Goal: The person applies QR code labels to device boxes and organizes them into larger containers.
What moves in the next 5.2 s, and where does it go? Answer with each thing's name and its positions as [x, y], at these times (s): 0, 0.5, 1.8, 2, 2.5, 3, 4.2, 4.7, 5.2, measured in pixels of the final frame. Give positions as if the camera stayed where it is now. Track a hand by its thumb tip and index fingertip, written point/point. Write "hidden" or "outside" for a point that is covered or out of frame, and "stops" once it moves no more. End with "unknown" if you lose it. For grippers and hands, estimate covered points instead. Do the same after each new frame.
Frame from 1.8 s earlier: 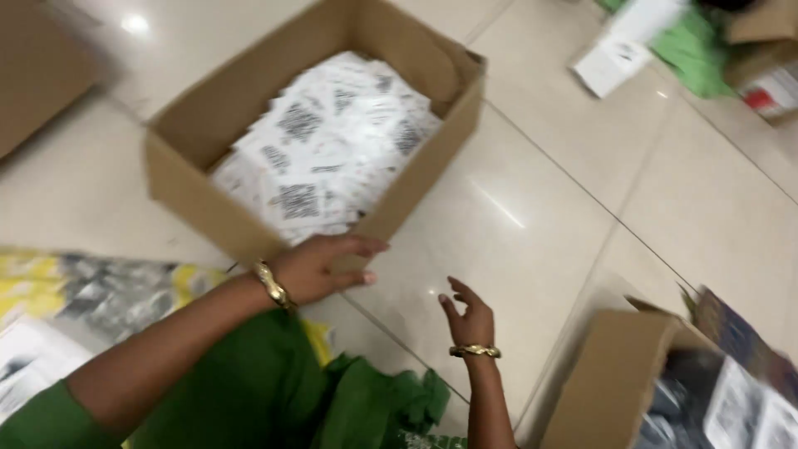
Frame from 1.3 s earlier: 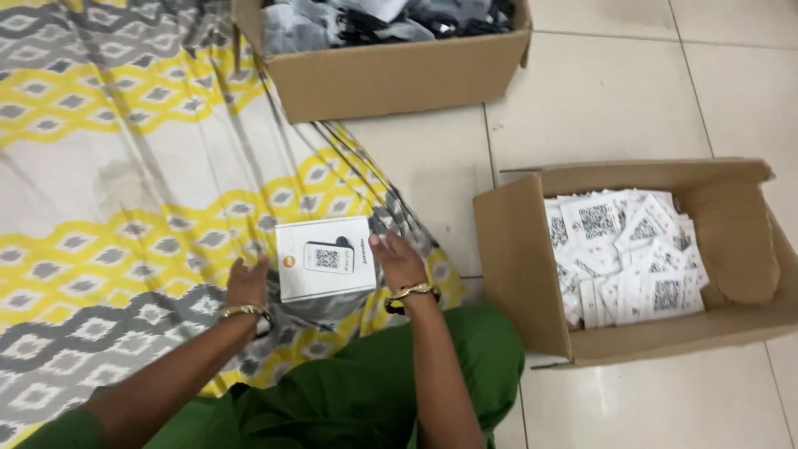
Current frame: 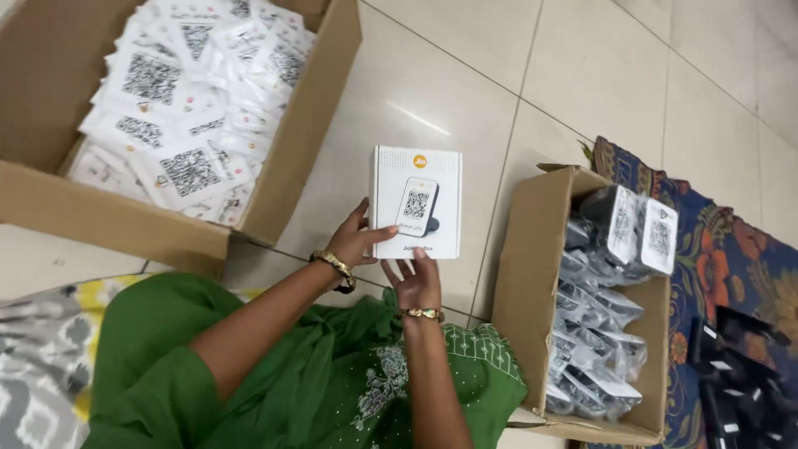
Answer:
white Jio device box: [416, 203] [411, 229] [410, 233] [410, 237] [415, 232] [414, 232] [414, 230] [397, 238] [397, 238]
plastic-wrapped QR device: [620, 226] [620, 226] [620, 226] [620, 226] [620, 226] [620, 226] [620, 226] [620, 226] [588, 250]
left hand: [395, 231]/[368, 199] [380, 241]/[367, 222] [376, 241]/[359, 234] [362, 257]/[353, 254] [387, 276]/[398, 262] [377, 280]/[383, 262] [379, 284]/[386, 265] [580, 242]/[567, 235] [594, 224]/[569, 207]
right hand: [416, 251]/[418, 242] [404, 266]/[390, 275] [403, 268]/[393, 282] [413, 274]/[402, 283] [416, 286]/[416, 282] [505, 172]/[513, 166] [410, 251]/[408, 232] [592, 296]/[576, 284] [557, 267]/[549, 268]

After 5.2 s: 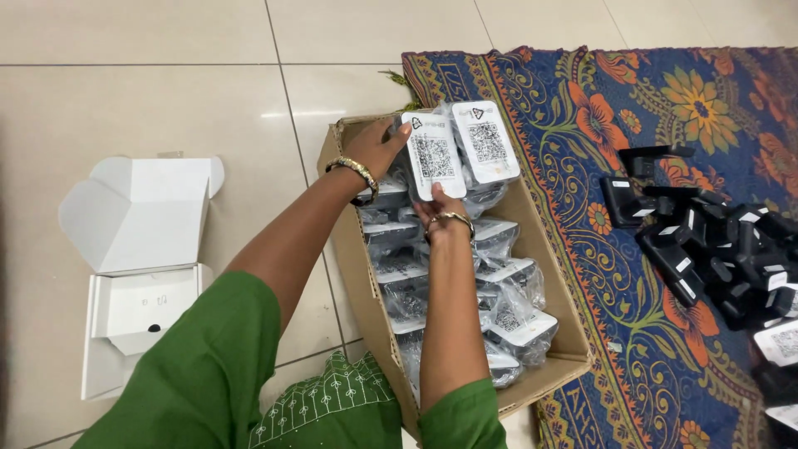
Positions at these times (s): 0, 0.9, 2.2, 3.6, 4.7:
plastic-wrapped QR device: [433, 156] [168, 314] [135, 330] [123, 339] hidden
white QR code label: outside outside outside outside [148, 308]
left hand: [411, 127]/[390, 119] [174, 360]/[173, 349] [151, 383]/[144, 266] outside [182, 338]/[152, 293]
right hand: [435, 184]/[433, 187] [225, 242]/[228, 240] [216, 370]/[218, 262] outside [220, 314]/[246, 280]

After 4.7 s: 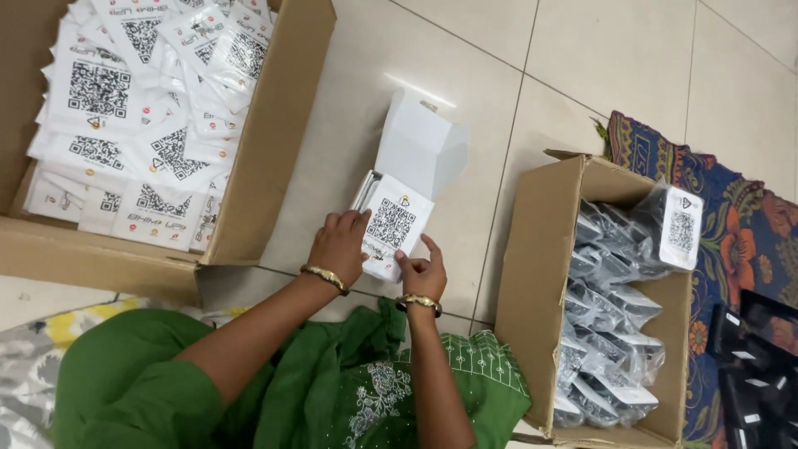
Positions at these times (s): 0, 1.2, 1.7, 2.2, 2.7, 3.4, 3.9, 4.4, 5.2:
white Jio device box: [391, 224] [391, 224] [391, 224] [398, 237] [398, 232] [399, 235] [399, 233] [405, 233] [397, 236]
left hand: [365, 257]/[367, 211] [340, 242]/[343, 238] [381, 271]/[395, 223] [383, 283]/[396, 231] [359, 207]/[330, 198] [358, 233]/[385, 174] [371, 241]/[381, 179] [327, 234]/[376, 204] [351, 277]/[346, 261]
right hand: [397, 254]/[422, 238] [390, 285]/[414, 208] [392, 287]/[411, 214] [495, 159]/[467, 154] [450, 237]/[457, 212] [433, 247]/[452, 209] [435, 248]/[454, 208] [420, 274]/[439, 228] [390, 292]/[398, 276]

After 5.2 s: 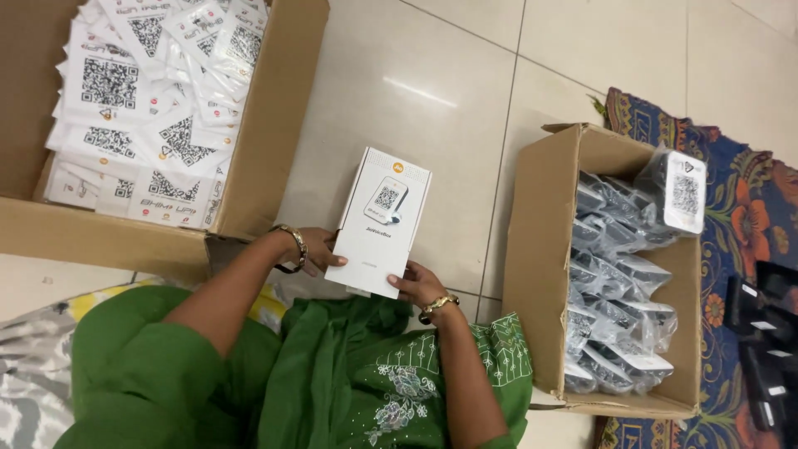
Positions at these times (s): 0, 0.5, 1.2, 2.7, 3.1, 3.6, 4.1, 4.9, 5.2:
cardboard carton of QR labels: [150, 122] [150, 122] [150, 122] [77, 111] [67, 115] [59, 107] [128, 135] stops
white Jio device box: [384, 212] [378, 219] [402, 200] outside outside outside outside outside hidden
white Jio device box: hidden hidden hidden hidden hidden outside outside [203, 266] [409, 188]
left hand: [348, 264]/[344, 250] [332, 269]/[344, 194] [348, 264]/[364, 245] [216, 218]/[201, 236] [161, 249]/[136, 271] outside outside [181, 208]/[188, 140] [387, 169]/[323, 112]
right hand: [388, 277]/[396, 263] [385, 284]/[420, 235] [388, 282]/[376, 264] [245, 206]/[258, 168] [174, 180]/[196, 128] [151, 161]/[149, 111] [21, 383]/[49, 356] [331, 235]/[334, 153] [437, 214]/[437, 206]

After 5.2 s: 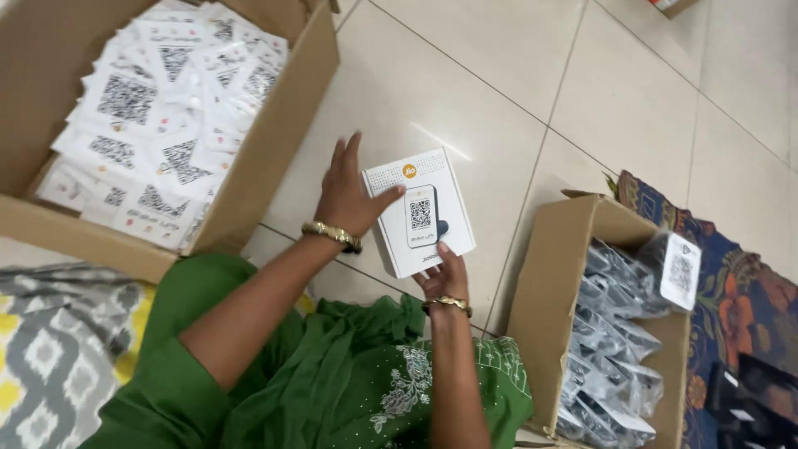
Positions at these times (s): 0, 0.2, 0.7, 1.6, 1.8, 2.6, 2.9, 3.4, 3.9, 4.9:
white Jio device box: [420, 213] [410, 233] [413, 238] [420, 234] [421, 232] [412, 228] [409, 223] [409, 226] [409, 223] [400, 240]
left hand: [402, 194]/[353, 133] [401, 249]/[364, 214] [391, 241]/[377, 218] [405, 285]/[414, 269] [402, 279]/[408, 257] [393, 280]/[395, 264] [389, 280]/[392, 264] [387, 279]/[390, 265] [386, 276]/[390, 267] [400, 296]/[395, 269]
right hand: [441, 244]/[441, 238] [421, 265]/[410, 266] [411, 276]/[402, 283] [426, 282]/[425, 278] [439, 275]/[436, 273] [442, 196]/[446, 183] [405, 241]/[413, 215] [403, 247]/[410, 214] [404, 237]/[410, 212] [516, 334]/[523, 328]

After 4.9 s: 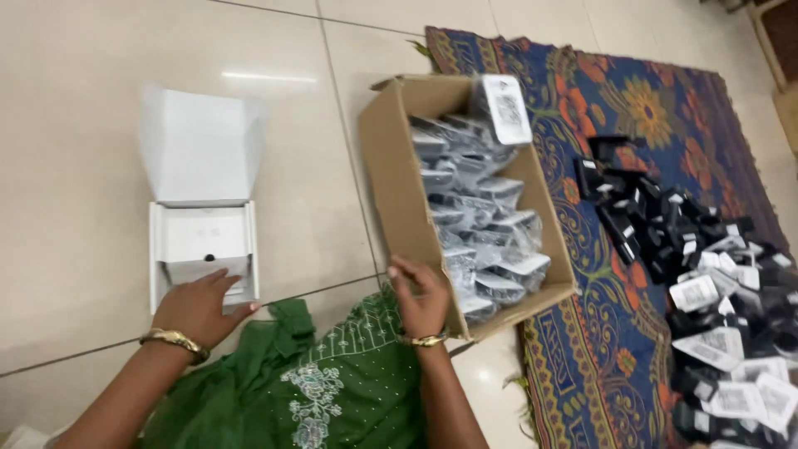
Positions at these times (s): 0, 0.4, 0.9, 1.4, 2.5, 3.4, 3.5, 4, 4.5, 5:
white Jio device box: [203, 256] [138, 273] [138, 273] [138, 273] [138, 273] [138, 273] [138, 273] [138, 273] [175, 238] [193, 242]
plastic-wrapped QR device: [505, 110] [505, 110] [505, 110] [505, 110] [465, 207] [158, 262] [159, 261] [142, 260] [151, 246] [164, 252]
left hand: [258, 304]/[239, 274] [451, 242]/[449, 231] [451, 226]/[427, 213] [443, 238]/[440, 230] [423, 192]/[416, 173] [164, 307]/[149, 274] [162, 309]/[141, 275] [167, 304]/[143, 232] [176, 298]/[149, 227] [195, 286]/[181, 225]
right hand: [394, 269]/[398, 257] [501, 273]/[494, 264] [428, 235]/[419, 247] [447, 225]/[447, 251] [494, 213]/[482, 202] [175, 204]/[180, 207] [176, 203]/[182, 205] [201, 207]/[200, 178] [243, 261]/[235, 223] [241, 250]/[246, 207]

